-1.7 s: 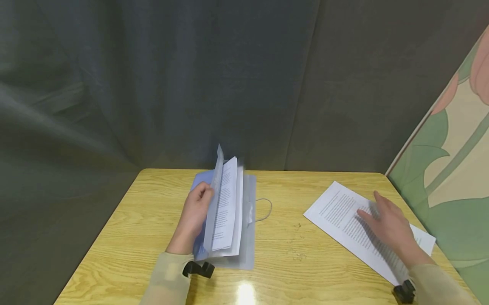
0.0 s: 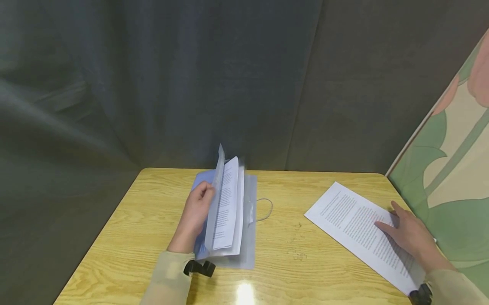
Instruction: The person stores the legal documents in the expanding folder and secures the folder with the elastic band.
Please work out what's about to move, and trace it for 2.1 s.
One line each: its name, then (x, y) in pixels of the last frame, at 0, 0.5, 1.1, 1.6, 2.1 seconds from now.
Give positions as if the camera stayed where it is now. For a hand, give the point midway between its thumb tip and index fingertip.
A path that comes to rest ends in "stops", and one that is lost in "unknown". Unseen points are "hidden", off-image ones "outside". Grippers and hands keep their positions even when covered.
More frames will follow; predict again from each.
white printed document: (373, 233) (372, 233) (367, 232) (357, 224) (348, 219)
right hand: (392, 210) (392, 212) (390, 214) (386, 208) (381, 202)

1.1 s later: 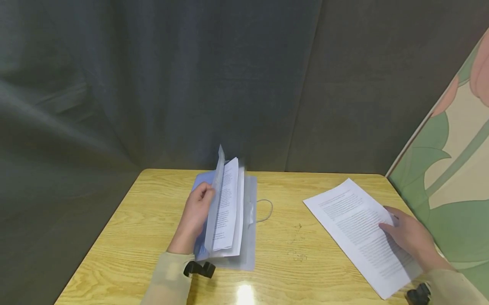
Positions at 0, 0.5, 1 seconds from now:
white printed document: (367, 233) (357, 225) (348, 220)
right hand: (390, 215) (386, 209) (381, 203)

